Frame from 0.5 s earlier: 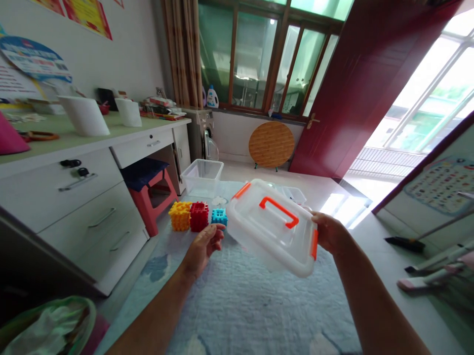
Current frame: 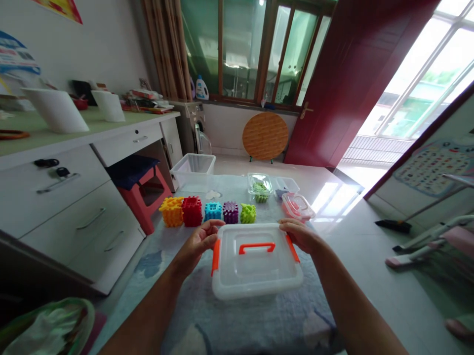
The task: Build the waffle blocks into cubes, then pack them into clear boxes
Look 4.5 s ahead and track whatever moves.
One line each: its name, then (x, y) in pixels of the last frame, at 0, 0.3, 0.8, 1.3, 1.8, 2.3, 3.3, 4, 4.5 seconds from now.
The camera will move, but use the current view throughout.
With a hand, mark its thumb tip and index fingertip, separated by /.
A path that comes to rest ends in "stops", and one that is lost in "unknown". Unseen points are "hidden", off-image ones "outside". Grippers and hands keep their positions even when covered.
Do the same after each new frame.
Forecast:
clear storage box with orange latches: (256, 267) (256, 269) (256, 270) (255, 269) (254, 267) (253, 268) (248, 262) (245, 264) (243, 264)
clear lid with orange handle: (256, 254) (256, 256) (257, 257) (256, 256) (256, 257) (260, 255) (316, 266) (321, 270) (321, 270)
left hand: (218, 237)/(224, 226) (225, 246)/(226, 229) (224, 244)/(229, 228) (217, 247)/(228, 228) (215, 255)/(231, 230) (213, 259)/(230, 230) (216, 232)/(222, 236) (215, 235)/(218, 236) (216, 232)/(217, 238)
right hand: (280, 228)/(284, 232) (283, 240)/(283, 243) (285, 240)/(283, 245) (293, 241)/(282, 240) (286, 239)/(283, 230) (275, 243)/(269, 247) (320, 260)/(321, 268) (283, 242)/(282, 241) (282, 245)/(281, 242)

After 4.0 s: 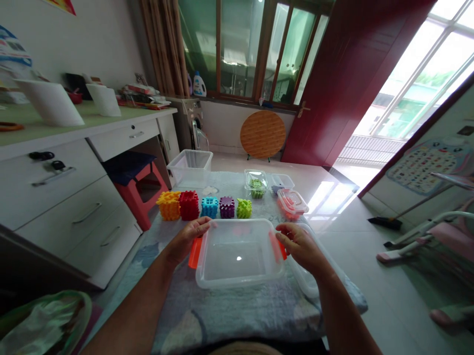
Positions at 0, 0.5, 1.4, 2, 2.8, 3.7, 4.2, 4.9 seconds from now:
clear lid with orange handle: (311, 259) (311, 259) (307, 257) (304, 249) stops
green waffle block stack: (244, 204) (244, 204) (244, 204) (246, 205) (246, 205) (254, 259) (258, 262) (261, 264)
left hand: (211, 226)/(214, 227) (212, 223)/(213, 230) (233, 206)/(235, 199) (242, 217)/(248, 202) (243, 215)/(248, 205) (246, 270)/(254, 257) (252, 275)/(256, 257) (256, 266)/(256, 261)
right hand: (277, 233)/(275, 233) (276, 236)/(274, 233) (305, 242)/(300, 245) (295, 243)/(289, 242) (295, 243)/(291, 245) stops

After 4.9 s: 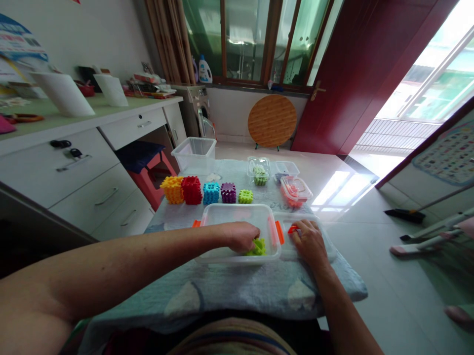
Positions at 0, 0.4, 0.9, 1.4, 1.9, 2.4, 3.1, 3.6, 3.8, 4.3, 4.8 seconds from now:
green waffle block stack: (246, 196) (246, 196) (247, 198) (247, 199) (248, 200) (253, 191) (249, 230) (249, 236) (251, 237) stops
left hand: (252, 248)/(254, 245) (250, 251)/(253, 248) (253, 203)/(258, 202) unknown

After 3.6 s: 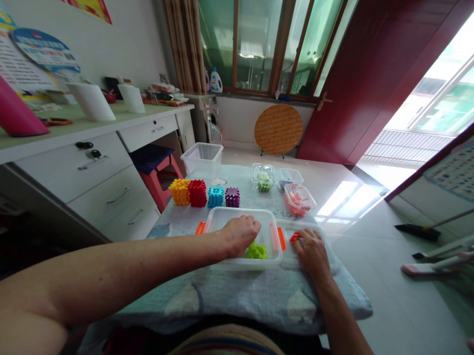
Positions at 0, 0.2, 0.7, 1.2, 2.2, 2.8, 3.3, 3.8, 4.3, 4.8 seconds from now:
green waffle block stack: (251, 242) (252, 242) (255, 240) (256, 243) (259, 239) (262, 241) (248, 250) (251, 250) (239, 243) (242, 240)
left hand: (243, 243)/(254, 233) (244, 245)/(255, 233) (247, 244)/(257, 231) (243, 243)/(250, 232) (248, 246)/(259, 249) (247, 251)/(261, 254) (240, 251)/(249, 265) (247, 261)/(261, 263) (238, 236)/(249, 233) (231, 248)/(240, 233)

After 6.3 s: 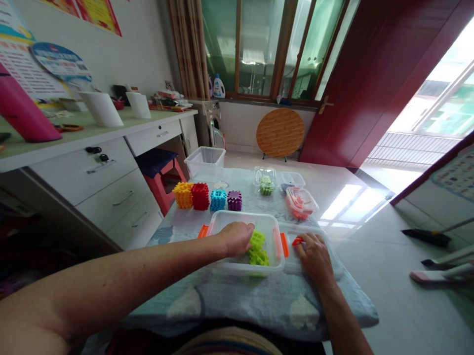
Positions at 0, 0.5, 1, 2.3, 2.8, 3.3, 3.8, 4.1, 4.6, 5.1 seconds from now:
purple waffle block stack: (234, 196) (234, 196) (234, 196) (237, 198) (244, 189) (237, 244) (237, 255) (233, 256) (241, 258) (239, 256)
left hand: (249, 247)/(249, 236) (245, 250)/(248, 239) (234, 203)/(246, 186) (231, 206)/(242, 193) (236, 198)/(243, 189) (228, 252)/(238, 242) (227, 268)/(239, 253) (225, 259)/(236, 252) (238, 261)/(239, 254) (239, 201)/(249, 192)

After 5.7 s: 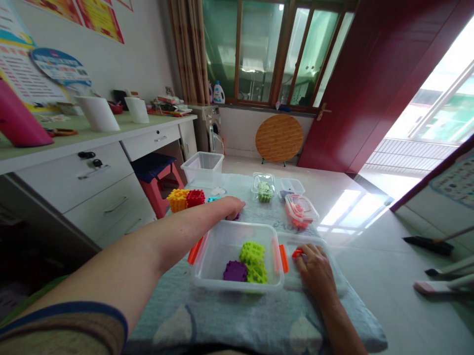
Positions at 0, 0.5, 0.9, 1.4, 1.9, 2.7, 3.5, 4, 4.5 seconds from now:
purple waffle block stack: (236, 215) (247, 196) (239, 242) (235, 255) (235, 255) (233, 255) (235, 256) (241, 255) (240, 254)
left hand: (228, 224)/(241, 212) (238, 206)/(246, 200) (229, 246)/(243, 238) (228, 257)/(239, 244) (230, 254)/(239, 244) (225, 255)/(236, 243) (228, 252)/(236, 247) (234, 247)/(239, 248) (229, 250)/(234, 252)

